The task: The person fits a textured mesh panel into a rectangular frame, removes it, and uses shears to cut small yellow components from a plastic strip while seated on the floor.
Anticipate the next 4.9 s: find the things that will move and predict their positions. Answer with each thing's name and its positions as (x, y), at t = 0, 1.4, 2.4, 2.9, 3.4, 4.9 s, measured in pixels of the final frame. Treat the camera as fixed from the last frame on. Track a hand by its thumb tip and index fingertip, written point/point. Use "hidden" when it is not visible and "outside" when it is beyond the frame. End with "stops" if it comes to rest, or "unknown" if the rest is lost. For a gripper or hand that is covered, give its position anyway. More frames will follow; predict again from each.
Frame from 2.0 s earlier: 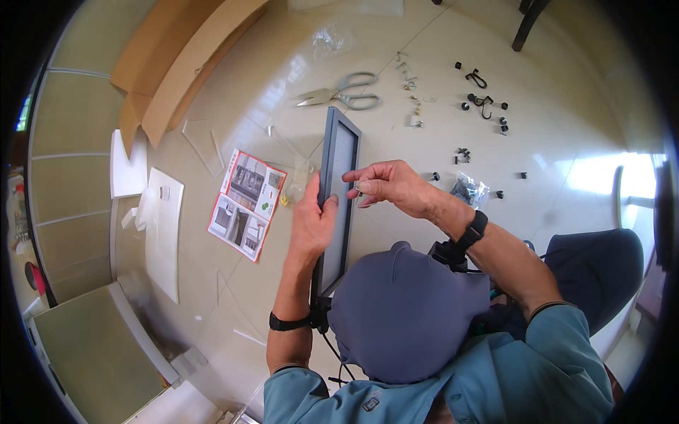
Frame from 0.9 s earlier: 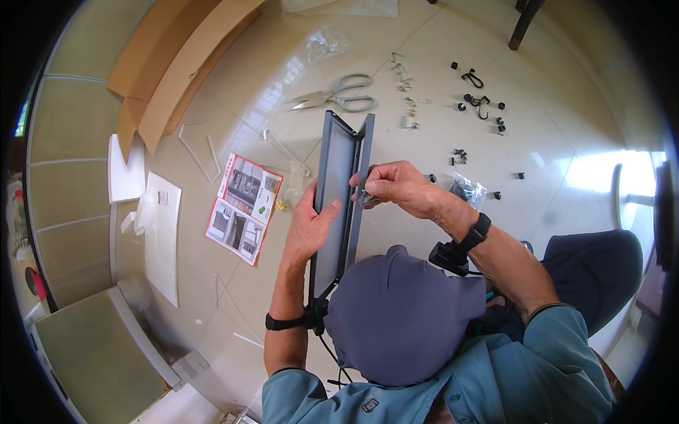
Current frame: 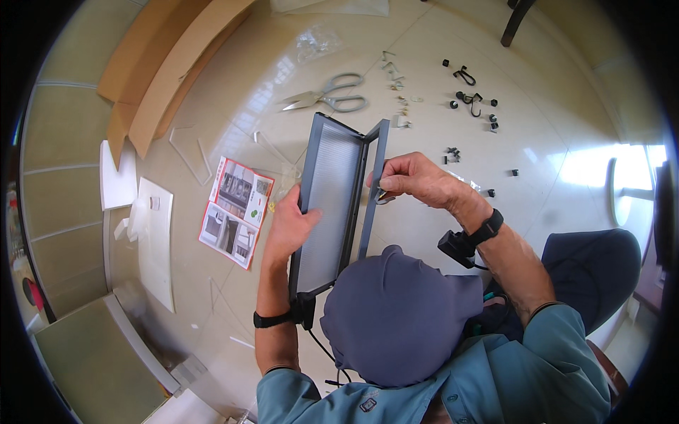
gray-edged mesh panel: (329, 201) (339, 196) stops
gray rectangular frame: (363, 207) (374, 201) stops
small bent metal bracket: (381, 196) (390, 188) (395, 186) (400, 180) (420, 140) (405, 149)
left hand: (317, 212)/(319, 186) (376, 239)/(301, 195) unknown
right hand: (381, 182)/(380, 188) (390, 176)/(391, 182) (394, 174)/(396, 179) (400, 169)/(402, 176) (425, 129)/(424, 138) (414, 141)/(411, 149)

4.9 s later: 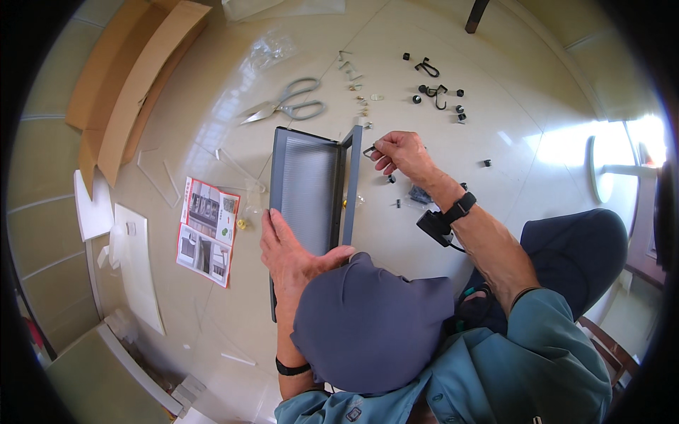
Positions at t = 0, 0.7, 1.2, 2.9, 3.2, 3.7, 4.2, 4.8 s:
gray-edged mesh panel: (307, 210) (298, 203) (305, 208) (254, 247) (257, 250) (270, 250) stops
gray rectangular frame: (344, 212) (333, 210) (308, 209) (254, 248) (257, 252) (270, 252) stops
small bent metal bracket: (369, 152) (353, 172) (347, 169) (310, 235) (310, 239) (308, 237) (310, 241) (312, 220)
left hand: (346, 250)/(270, 210) (320, 250)/(260, 205) (286, 245)/(261, 214) (235, 279)/(214, 269) (236, 281)/(218, 260) (247, 283)/(239, 252) (222, 235)/(214, 222) (216, 227)/(204, 223)
right hand: (378, 143)/(376, 151) (356, 166)/(355, 170) (351, 171)/(353, 175) (317, 221)/(317, 215) (320, 224)/(320, 218) (318, 222)/(321, 219) (319, 226)/(322, 220) (325, 199)/(328, 198)

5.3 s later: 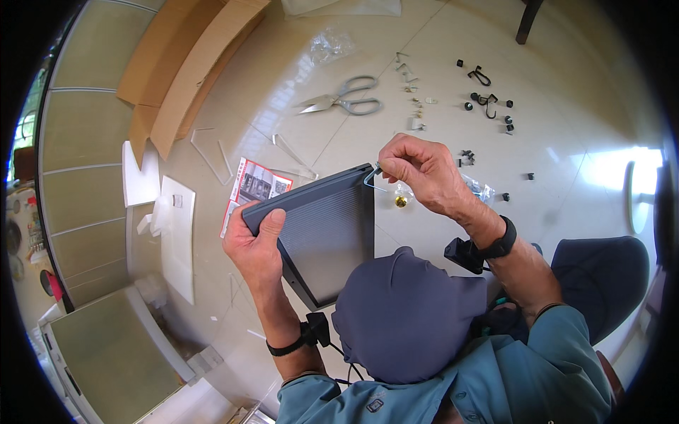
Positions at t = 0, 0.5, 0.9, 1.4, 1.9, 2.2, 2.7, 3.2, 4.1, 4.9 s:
gray-edged mesh panel: (326, 241) (325, 245) (333, 243) (357, 239) (361, 239) (364, 241) (365, 241) (357, 243) (358, 247) (357, 254)
gray rectangular frame: (326, 242) (326, 246) (336, 244) (359, 240) (364, 240) (366, 242) (367, 242) (359, 245) (365, 248) (364, 254)
small bent metal bracket: (370, 180) (369, 189) (379, 175) (388, 167) (391, 165) (390, 167) (390, 167) (390, 178) (396, 184) (363, 203)
left hand: (276, 208)/(264, 204) (282, 213)/(270, 210) (306, 219)/(289, 218) (340, 227)/(325, 222) (351, 227)/(336, 220) (355, 226)/(341, 210) (356, 226)/(344, 210) (348, 230)/(349, 190) (364, 203)/(362, 185) (366, 207)/(362, 185)
right hand: (384, 165)/(384, 168) (380, 167)/(378, 174) (385, 159)/(382, 171) (391, 163)/(394, 170) (395, 163)/(398, 170) (395, 162)/(397, 171) (394, 162)/(398, 172) (391, 169)/(389, 180) (395, 176)/(392, 183) (375, 191)/(362, 196)

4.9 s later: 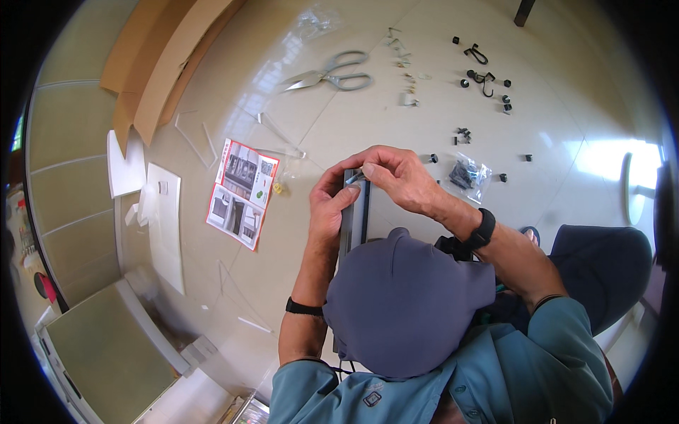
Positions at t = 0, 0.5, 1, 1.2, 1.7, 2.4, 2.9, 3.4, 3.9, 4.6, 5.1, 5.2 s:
gray-edged mesh panel: (348, 235) (346, 239) (339, 240) (342, 234) (316, 233) (329, 203) (329, 203) (296, 201) (286, 201) stops
gray rectangular frame: (355, 235) (353, 237) (344, 238) (345, 233) (321, 231) (335, 201) (342, 206) (329, 209) (356, 209) (350, 210) stops
small bent metal bracket: (355, 177) (356, 203) (381, 164) (400, 148) stops
left hand: (357, 185)/(353, 162) (351, 179)/(350, 162) (341, 191)/(333, 168) (332, 214)/(328, 196) (294, 213)/(292, 206) (320, 163)/(312, 165) (315, 188)/(320, 187) (271, 181)/(277, 175) (258, 177)/(263, 173) (253, 177)/(257, 175) (255, 175)/(254, 170) (254, 175)/(251, 170)
right hand: (367, 167)/(353, 173) (375, 187)/(374, 196) (395, 156)/(395, 160) (410, 136)/(412, 148) (410, 124)/(413, 132) (311, 220)/(315, 224) (321, 221)/(316, 222) (326, 226)/(319, 225) (380, 213)/(383, 226) (373, 214)/(387, 226) stops

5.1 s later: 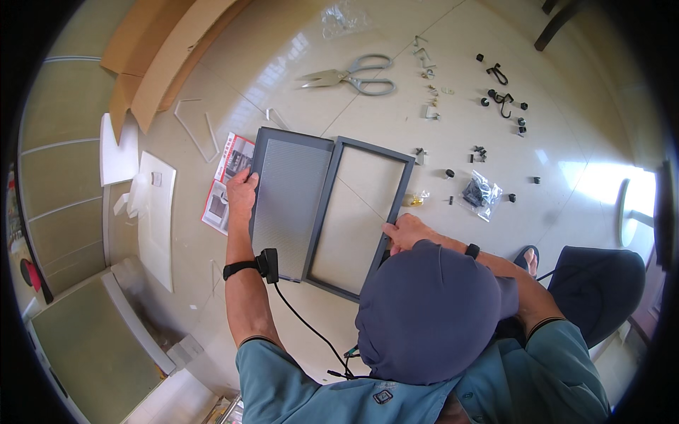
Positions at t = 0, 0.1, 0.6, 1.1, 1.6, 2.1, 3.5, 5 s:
small bent metal bracket: (420, 160) (420, 160) (420, 160) (420, 160) (428, 155) (405, 121) hidden (338, 139)
left hand: (256, 175)/(255, 169) (254, 175)/(251, 168) (253, 171)/(249, 163) (253, 172)/(248, 167) (253, 172)/(248, 166) (256, 171)/(251, 165) (339, 175)/(332, 170) (339, 173)/(333, 171)
right hand: (382, 227)/(395, 237) (383, 229)/(397, 237) (382, 231)/(394, 239) (434, 149)/(435, 156) (430, 153)/(432, 155) (414, 130)/(412, 129) (359, 143)/(354, 140) (357, 145)/(349, 136)

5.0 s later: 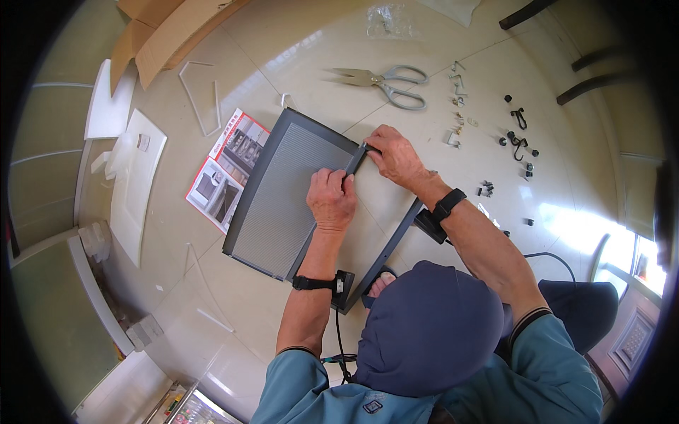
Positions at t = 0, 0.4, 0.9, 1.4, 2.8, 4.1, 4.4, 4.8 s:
gray-edged mesh panel: (286, 195) (287, 193) (287, 194) (287, 195) (304, 193) (302, 201) (307, 203) (309, 205)
left hand: (348, 177)/(343, 175) (348, 178)/(343, 174) (348, 178)/(343, 174) (346, 179)/(342, 176) (296, 164)/(285, 168) (308, 181)/(299, 181) (307, 191)/(302, 191) (309, 194)/(305, 194)

